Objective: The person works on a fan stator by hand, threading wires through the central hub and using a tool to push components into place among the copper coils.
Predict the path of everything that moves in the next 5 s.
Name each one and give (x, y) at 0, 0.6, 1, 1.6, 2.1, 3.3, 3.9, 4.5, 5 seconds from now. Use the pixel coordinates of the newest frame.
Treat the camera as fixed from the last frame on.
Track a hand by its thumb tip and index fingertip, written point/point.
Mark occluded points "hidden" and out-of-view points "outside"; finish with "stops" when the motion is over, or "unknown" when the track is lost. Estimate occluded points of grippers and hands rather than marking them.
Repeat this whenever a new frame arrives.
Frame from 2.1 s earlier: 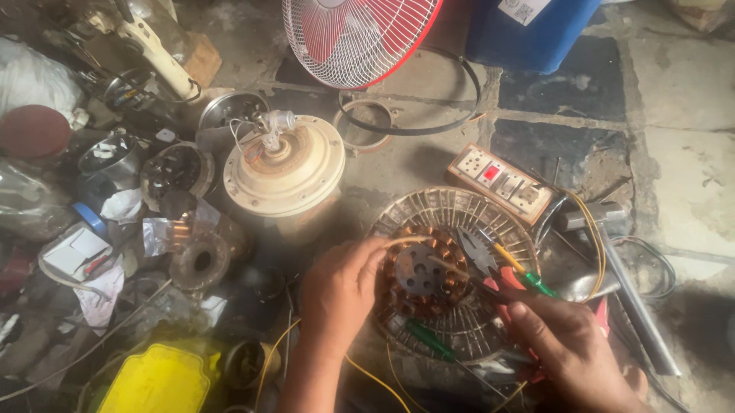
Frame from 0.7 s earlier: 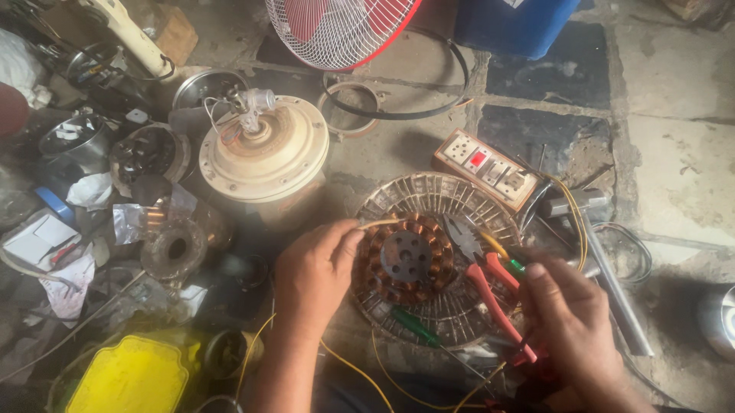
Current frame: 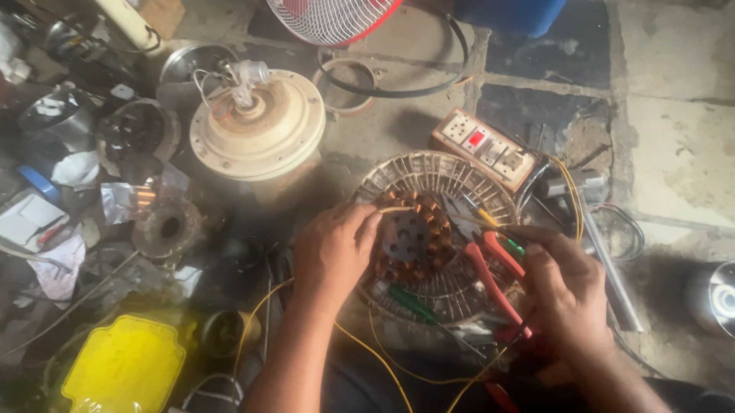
yellow test lead wire with probe tip: (382, 210) (387, 210) (392, 209) (388, 211) (387, 212) (355, 222) stops
yellow test lead wire with black-taped probe: (496, 228) (471, 252) (495, 285) (443, 298) (432, 292) (445, 316) (422, 327) (441, 320) (445, 317)
left hand: (376, 215)/(370, 212) (380, 215)/(373, 212) (385, 215)/(378, 213) (380, 215)/(375, 215) (378, 214)/(373, 215) (347, 223)/(339, 225) stops
right hand: (535, 249)/(517, 234) (511, 261)/(499, 255) (533, 312)/(512, 306) (449, 333)/(452, 308) (436, 325)/(438, 299) (453, 347)/(456, 322) (434, 362)/(435, 335) (450, 352)/(450, 327) (454, 350)/(456, 327)

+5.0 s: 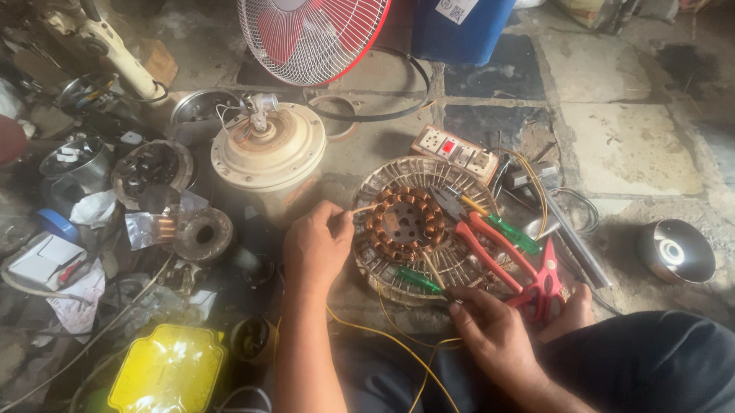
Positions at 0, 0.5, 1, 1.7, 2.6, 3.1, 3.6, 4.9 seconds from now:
yellow test lead wire with probe tip: (356, 211) (356, 210) (356, 210) (338, 195) (362, 210) stops
yellow test lead wire with black-taped probe: (442, 287) (446, 297) (453, 296) (442, 266) (403, 284) stops
left hand: (349, 213)/(340, 219) (348, 212)/(339, 217) (348, 212)/(339, 217) (335, 200)/(328, 203) (356, 213)/(349, 218) stops
right hand: (454, 310)/(452, 295) (454, 304)/(451, 291) (465, 290)/(462, 280) (451, 293)/(447, 278) (414, 310)/(414, 292) stops

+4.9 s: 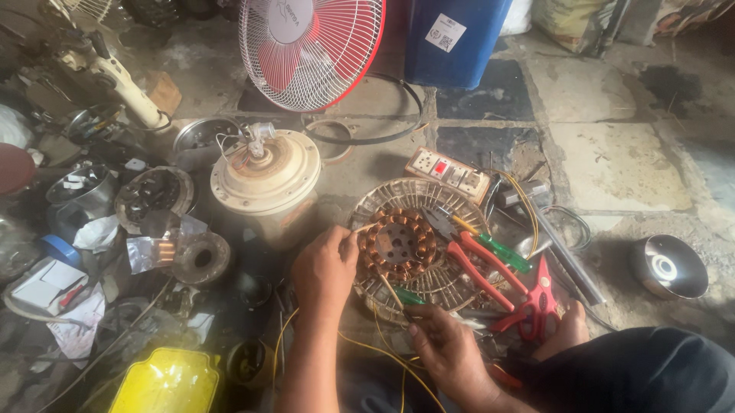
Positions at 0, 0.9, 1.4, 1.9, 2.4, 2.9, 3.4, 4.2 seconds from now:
yellow test lead wire with probe tip: (358, 231) (357, 233) (367, 237) (359, 231) (364, 241) (318, 233) (325, 223) (330, 221)
yellow test lead wire with black-taped probe: (401, 306) (411, 298) (418, 270) (418, 272) (370, 255) (321, 230) (328, 222) (332, 221)
small green-handled screwdriver: (415, 301) (415, 301) (415, 301) (415, 301) (415, 301) (415, 301) (492, 203) (403, 180)
left hand: (352, 235)/(345, 238) (352, 235)/(343, 239) (362, 242)/(355, 242) (354, 237)/(347, 236) (352, 250)/(365, 249) (318, 243)/(329, 245) (324, 230)/(330, 240) (331, 226)/(337, 236)
right hand: (413, 329)/(411, 312) (420, 320)/(418, 303) (429, 292)/(428, 276) (428, 297)/(425, 281) (375, 293)/(375, 271) (449, 325)/(444, 304) (488, 243)/(475, 248) (397, 224)/(399, 221)

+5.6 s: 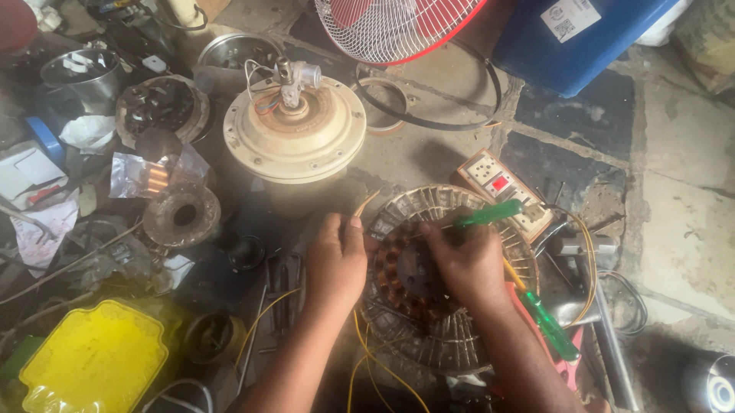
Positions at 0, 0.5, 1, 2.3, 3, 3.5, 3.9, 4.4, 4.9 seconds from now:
small green-handled screwdriver: (467, 220) (463, 224) (467, 223) (456, 230) (511, 240) (502, 248) stops
right hand: (427, 230)/(436, 231) (421, 232)/(428, 233) (426, 229)/(432, 232) (419, 236)/(427, 236) (472, 253)/(475, 253) (461, 272)/(464, 270) (457, 269)/(463, 268) (457, 263)/(465, 262) (454, 265)/(461, 267)

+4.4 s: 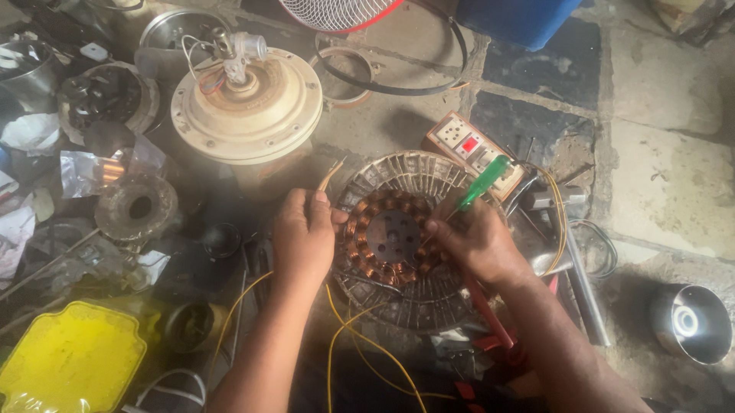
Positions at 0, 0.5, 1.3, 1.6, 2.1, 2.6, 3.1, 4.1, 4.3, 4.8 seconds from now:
yellow test lead wire with probe tip: (322, 185) (322, 188) (322, 185) (322, 184) (321, 183) (307, 179) (319, 216) (327, 192) (327, 196) (336, 197)
yellow test lead wire with black-taped probe: (325, 185) (325, 188) (325, 185) (325, 184) (324, 184) (309, 179) (323, 216) (390, 331) (389, 329) (411, 308)
small green-handled screwdriver: (469, 200) (466, 203) (467, 200) (466, 197) (464, 197) (443, 190) stops
left hand: (323, 194)/(328, 207) (322, 194)/(327, 206) (322, 194)/(328, 204) (322, 193)/(326, 203) (321, 192)/(327, 204) (303, 187)/(307, 197) (323, 235)/(334, 246) (319, 196)/(306, 182) (318, 201)/(303, 190) (326, 200)/(312, 194)
right hand: (432, 226)/(440, 224) (429, 229)/(436, 230) (431, 227)/(438, 224) (432, 225)/(437, 223) (431, 226)/(436, 223) (459, 210)/(460, 197) (342, 336)/(344, 303) (400, 359)/(399, 335) (392, 359)/(394, 329) (411, 337)/(410, 315)

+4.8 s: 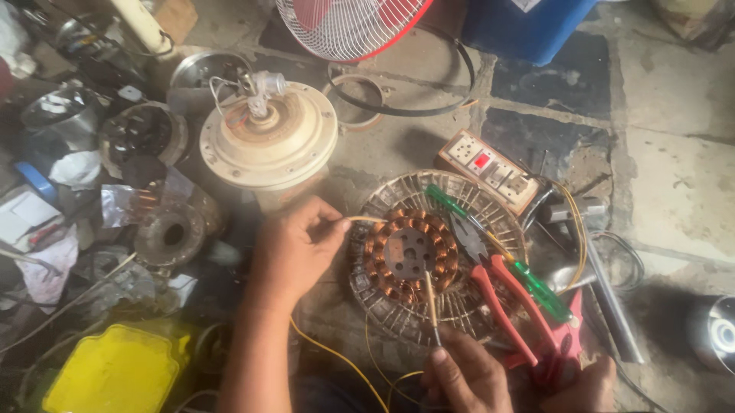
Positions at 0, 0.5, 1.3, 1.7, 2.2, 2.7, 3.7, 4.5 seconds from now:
yellow test lead wire with black-taped probe: (435, 325) (427, 319) (428, 316) (427, 316) (447, 318) (443, 320) (460, 310) (457, 313)
right hand: (437, 355)/(434, 332) (434, 347)/(426, 327) (435, 345)/(428, 325) (435, 344)/(427, 324) (451, 346)/(444, 336) (447, 346)/(441, 333) (470, 328)/(460, 320) (464, 333)/(455, 323)

